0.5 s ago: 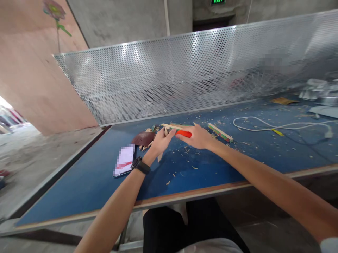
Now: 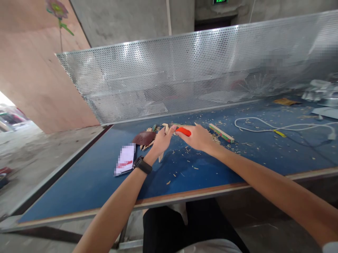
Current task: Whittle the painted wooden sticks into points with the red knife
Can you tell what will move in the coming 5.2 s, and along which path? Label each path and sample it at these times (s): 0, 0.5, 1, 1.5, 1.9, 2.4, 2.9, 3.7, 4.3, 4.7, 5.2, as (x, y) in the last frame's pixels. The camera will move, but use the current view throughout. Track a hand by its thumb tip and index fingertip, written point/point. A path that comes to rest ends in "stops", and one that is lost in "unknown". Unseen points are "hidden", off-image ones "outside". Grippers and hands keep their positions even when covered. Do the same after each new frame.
right hand: (177, 133)/(176, 127) (178, 136)/(179, 135) (178, 133)/(177, 129) (178, 136)/(182, 139) (178, 135)/(178, 130) (178, 134)/(177, 131) (177, 135)/(176, 128) (178, 131)/(181, 134) (177, 136)/(177, 130) stops

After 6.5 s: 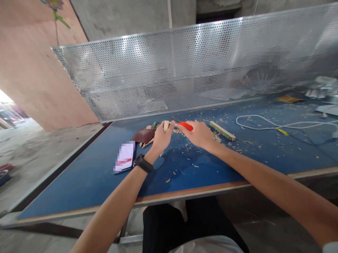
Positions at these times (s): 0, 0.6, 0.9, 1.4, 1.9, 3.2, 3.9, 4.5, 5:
red utility knife: (182, 125) (185, 122) (185, 121) (182, 128) (182, 129) (181, 132) (182, 129) (183, 126) (181, 134)
green-painted wooden stick: (164, 136) (170, 131) (174, 131) (172, 133) (171, 133) (169, 136) (166, 134) (167, 135) (165, 133)
left hand: (174, 121)/(170, 130) (175, 123)/(171, 132) (184, 132)/(172, 132) (184, 136)/(178, 136) (181, 133)/(178, 131) (177, 134)/(177, 134) (159, 115)/(170, 125) (166, 118)/(172, 130) (158, 115)/(168, 126)
right hand: (178, 126)/(182, 130) (180, 123)/(187, 130) (180, 124)/(188, 130) (178, 133)/(179, 131) (178, 133)/(176, 128) (177, 138)/(180, 136) (177, 134)/(181, 133) (178, 130)/(181, 131) (177, 138)/(182, 140)

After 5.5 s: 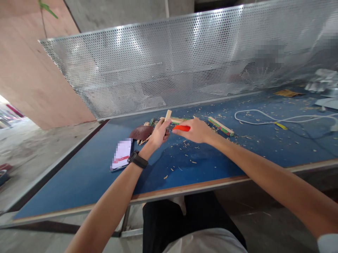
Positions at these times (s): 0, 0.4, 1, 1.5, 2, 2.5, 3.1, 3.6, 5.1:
red utility knife: (178, 128) (180, 127) (192, 115) (184, 125) (183, 128) (182, 124) (191, 114) (180, 127) (182, 125)
left hand: (170, 118)/(170, 124) (177, 122)/(170, 123) (183, 128)/(171, 133) (181, 124)/(168, 131) (180, 125)/(174, 128) (178, 120)/(173, 127) (176, 125)/(171, 129) (172, 129)/(170, 128) (173, 130)/(171, 131)
right hand: (173, 131)/(180, 135) (174, 130)/(177, 129) (187, 115)/(191, 120) (178, 126)/(177, 126) (177, 132)/(175, 133) (177, 128)/(177, 125) (187, 113)/(190, 120) (176, 129)/(175, 129) (178, 128)/(177, 125)

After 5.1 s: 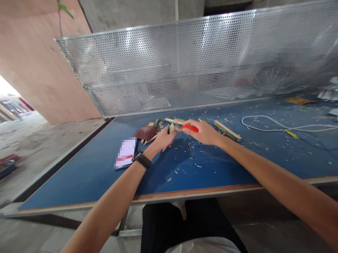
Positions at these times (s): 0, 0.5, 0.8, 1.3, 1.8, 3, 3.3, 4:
red utility knife: (188, 127) (186, 130) (186, 130) (200, 117) (193, 115) (178, 137) stops
green-painted wooden stick: (171, 130) (173, 127) (172, 127) (174, 134) (173, 128) (170, 132) (169, 133) (165, 135)
left hand: (178, 132)/(176, 133) (178, 132)/(178, 133) (178, 133)/(177, 135) (180, 140)/(177, 142) (175, 133)/(174, 133) unknown
right hand: (184, 130)/(182, 127) (182, 132)/(179, 130) (183, 132)/(181, 128) (195, 117)/(195, 114) (186, 119)/(189, 122) (173, 143)/(181, 142) (174, 146)/(178, 145) (178, 139)/(175, 139)

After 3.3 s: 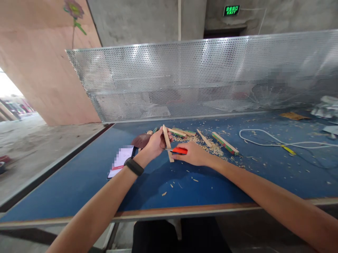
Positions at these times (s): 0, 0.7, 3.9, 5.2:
green-painted wooden stick: (168, 143) (164, 146) (169, 150) (164, 150)
left hand: (164, 127)/(168, 131) (165, 124)/(165, 132) (171, 132)/(170, 140) (167, 123)/(166, 135)
right hand: (172, 157)/(176, 156) (176, 150)/(173, 150) (174, 160)/(175, 151) (176, 151)/(184, 160)

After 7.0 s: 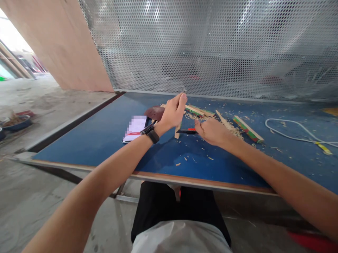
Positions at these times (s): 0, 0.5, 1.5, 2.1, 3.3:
right hand: (194, 123)/(198, 135) (196, 122)/(202, 136) (192, 127)/(201, 140) (192, 122)/(200, 138) (187, 128)/(198, 139)

